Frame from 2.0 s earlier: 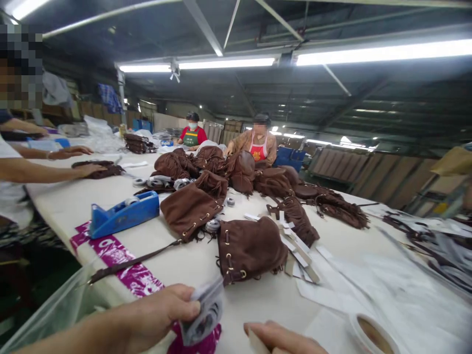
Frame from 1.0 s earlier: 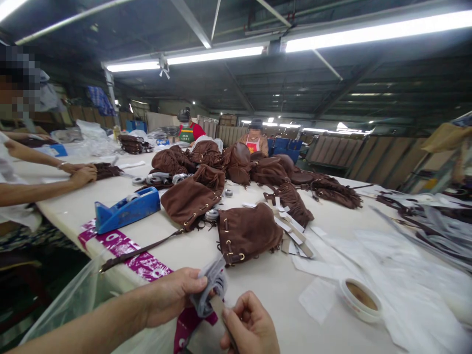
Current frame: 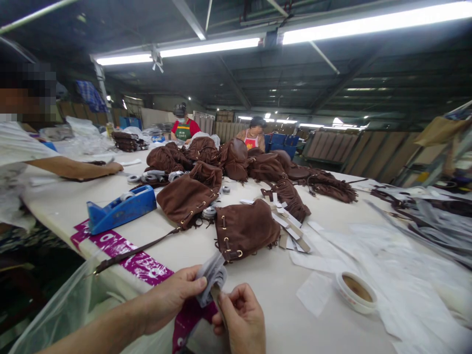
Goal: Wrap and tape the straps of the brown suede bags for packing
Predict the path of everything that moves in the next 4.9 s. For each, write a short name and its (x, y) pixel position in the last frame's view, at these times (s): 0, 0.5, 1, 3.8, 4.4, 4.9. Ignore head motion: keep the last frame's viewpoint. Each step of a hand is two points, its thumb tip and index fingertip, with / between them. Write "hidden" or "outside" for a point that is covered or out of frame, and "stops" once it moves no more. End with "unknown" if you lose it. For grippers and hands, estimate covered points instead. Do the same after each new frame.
coiled strap in grey wrapping: (212, 277) (211, 272) (211, 269) (220, 272) (211, 266) (209, 264)
cardboard strip: (218, 299) (215, 291) (215, 283) hidden hidden hidden
left hand: (215, 279)/(218, 288) (213, 276)/(216, 284) (215, 276)/(216, 281) (210, 284)/(215, 277) (205, 275)/(211, 276) (203, 284)/(210, 281)
right hand: (223, 286)/(230, 303) (218, 283)/(226, 298) (216, 278)/(221, 285) unknown

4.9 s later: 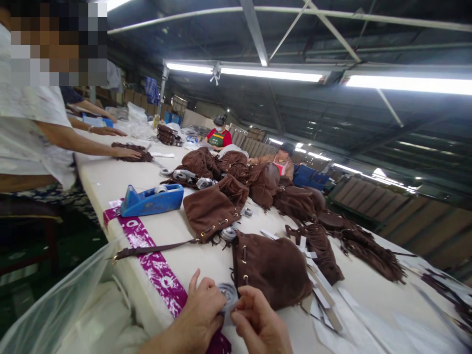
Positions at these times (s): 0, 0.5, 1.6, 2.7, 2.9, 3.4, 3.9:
coiled strap in grey wrapping: (227, 298) (228, 300) (238, 297) (231, 296) (233, 295) (231, 293) (230, 298)
cardboard strip: hidden hidden (232, 334) (232, 300) (233, 297) hidden hidden
left hand: (213, 318)/(223, 319) (218, 315)/(229, 320) (224, 305)/(228, 300) (227, 309)/(229, 312) (226, 307)/(230, 310) (227, 306)/(232, 306) (230, 305)/(233, 307)
right hand: (232, 310)/(236, 295) (232, 296)/(224, 285) (261, 318)/(253, 309) (237, 304)/(236, 315) (235, 301)/(235, 291) (232, 296)/(234, 305) (236, 292)/(235, 302)

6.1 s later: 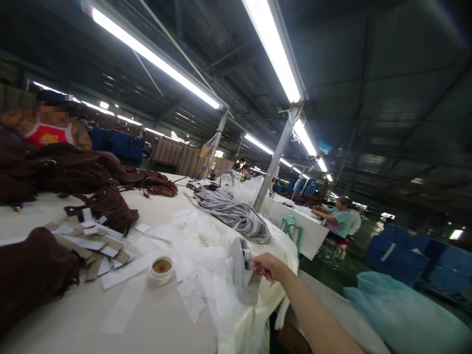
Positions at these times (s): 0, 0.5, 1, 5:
brown suede fringed bag: (29, 280) (29, 280) (29, 280) outside
right hand: (250, 260)/(252, 265) (244, 285)/(244, 284) outside unknown

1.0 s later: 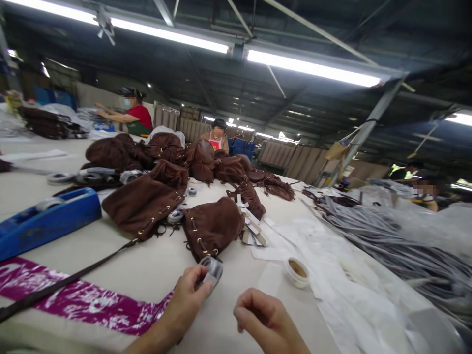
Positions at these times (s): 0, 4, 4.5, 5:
coiled strap in grey wrapping: (210, 270) (223, 279) (252, 272) (260, 254)
coiled strap in grey wrapping: (175, 217) hidden (166, 236) (148, 231)
left hand: (217, 279)/(212, 281) (180, 226)/(188, 217) (189, 212)/(186, 214) (187, 204)/(189, 208)

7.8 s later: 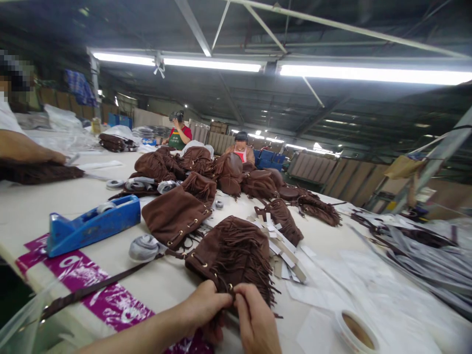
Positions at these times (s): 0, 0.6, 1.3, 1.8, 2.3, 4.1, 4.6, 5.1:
brown suede fringed bag: (232, 259) (228, 262) (224, 259) (211, 263) (213, 262) (226, 268) (222, 279) (215, 268)
left hand: (235, 305)/(230, 307) (222, 310)/(220, 326) (214, 324)/(216, 342) (204, 335)/outside (207, 327)/(202, 341) (225, 349)/outside (216, 333)/(209, 344) (217, 317)/(209, 318)
right hand: (236, 303)/(226, 295) (240, 303)/(231, 276) (231, 294)/(211, 274) (211, 307)/(203, 315) (210, 306)/(204, 314) unknown

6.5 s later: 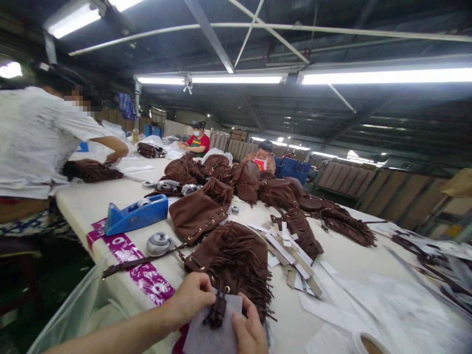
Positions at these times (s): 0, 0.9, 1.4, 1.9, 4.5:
white tissue paper sheet: (212, 329) (212, 316) (213, 319) (213, 317) (208, 321)
left hand: (211, 301)/(210, 299) (207, 309)/(211, 291) (206, 309)/(210, 304) (221, 306)/(209, 306) (221, 312)/(214, 319)

